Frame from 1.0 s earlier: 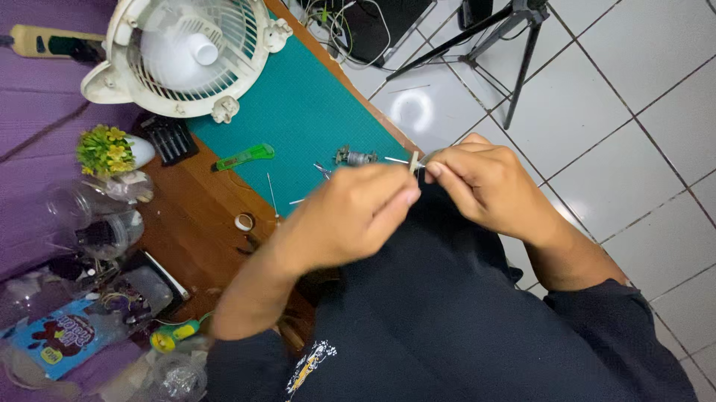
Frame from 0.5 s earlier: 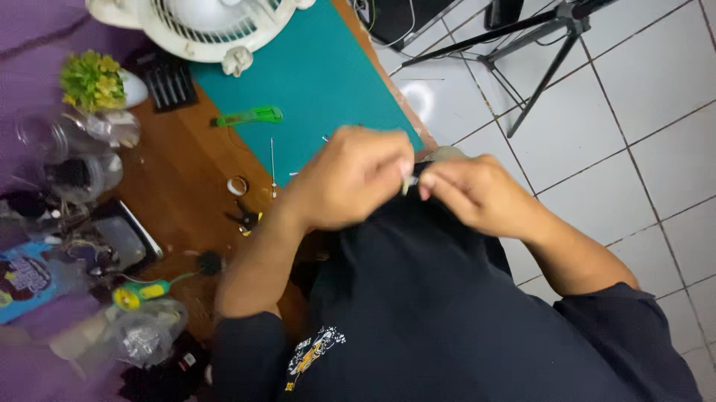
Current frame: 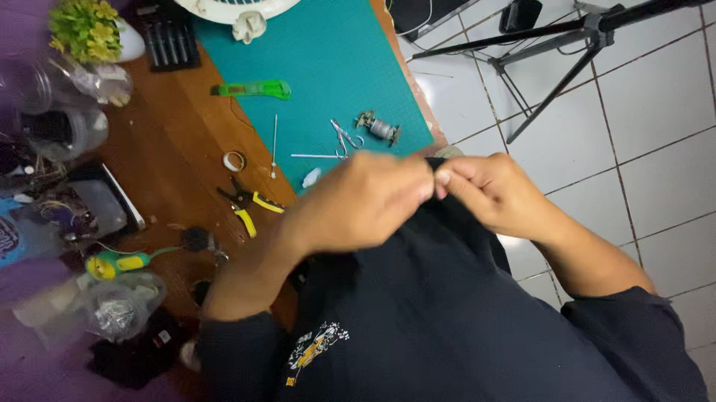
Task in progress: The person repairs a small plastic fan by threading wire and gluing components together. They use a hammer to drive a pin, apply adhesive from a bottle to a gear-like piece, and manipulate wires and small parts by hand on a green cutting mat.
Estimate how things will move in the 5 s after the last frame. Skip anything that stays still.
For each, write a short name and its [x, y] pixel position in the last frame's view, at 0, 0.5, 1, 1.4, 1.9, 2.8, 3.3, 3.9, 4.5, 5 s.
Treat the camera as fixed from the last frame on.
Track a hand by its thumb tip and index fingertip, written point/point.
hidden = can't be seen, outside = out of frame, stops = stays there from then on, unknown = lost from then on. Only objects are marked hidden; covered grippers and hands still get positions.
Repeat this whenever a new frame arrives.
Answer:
small cream plastic rotor on a thin shaft: [421, 172] [418, 169] [409, 178] [407, 177] [404, 178] [402, 179] [402, 171] [397, 176] stops
thin wire: hidden hidden [403, 199] [400, 196] [396, 200] hidden hidden [385, 199] hidden hidden
left hand: [412, 189]/[408, 189] [401, 204]/[399, 203] [396, 218]/[394, 216] [392, 214]/[391, 213] [393, 209]/[389, 210] [385, 211]/[387, 209] [385, 216]/[385, 217] [382, 210]/[383, 209] [376, 165]/[374, 171] [376, 176]/[377, 176]
right hand: [440, 180]/[443, 196] [435, 174]/[438, 192] [426, 176]/[433, 197] [424, 176]/[433, 196] [421, 175]/[430, 195] [417, 179]/[430, 197] [416, 171]/[428, 191] [412, 167]/[427, 192] [409, 170]/[423, 192] [413, 164]/[414, 181]

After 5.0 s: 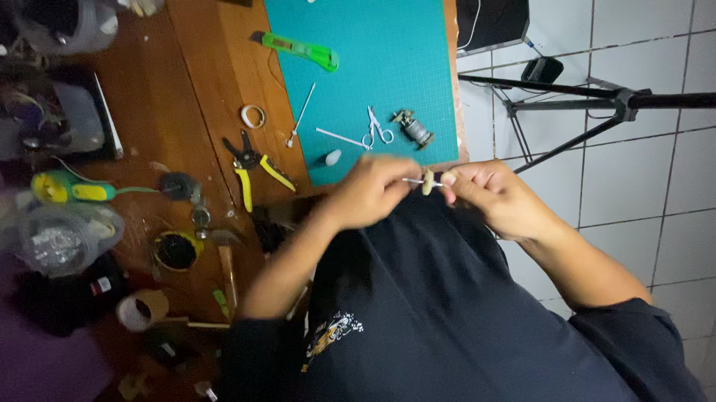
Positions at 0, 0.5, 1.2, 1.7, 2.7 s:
thin wire: hidden [426, 189] [414, 173] hidden hidden
left hand: [416, 174]/[414, 175] [418, 200]/[416, 200] [405, 161]/[404, 162] [414, 201]/[411, 201] [423, 196]/[421, 196]
right hand: [449, 176]/[441, 192] [453, 166]/[453, 192] [431, 198]/[426, 199] [433, 185]/[435, 187] [444, 185]/[443, 195]

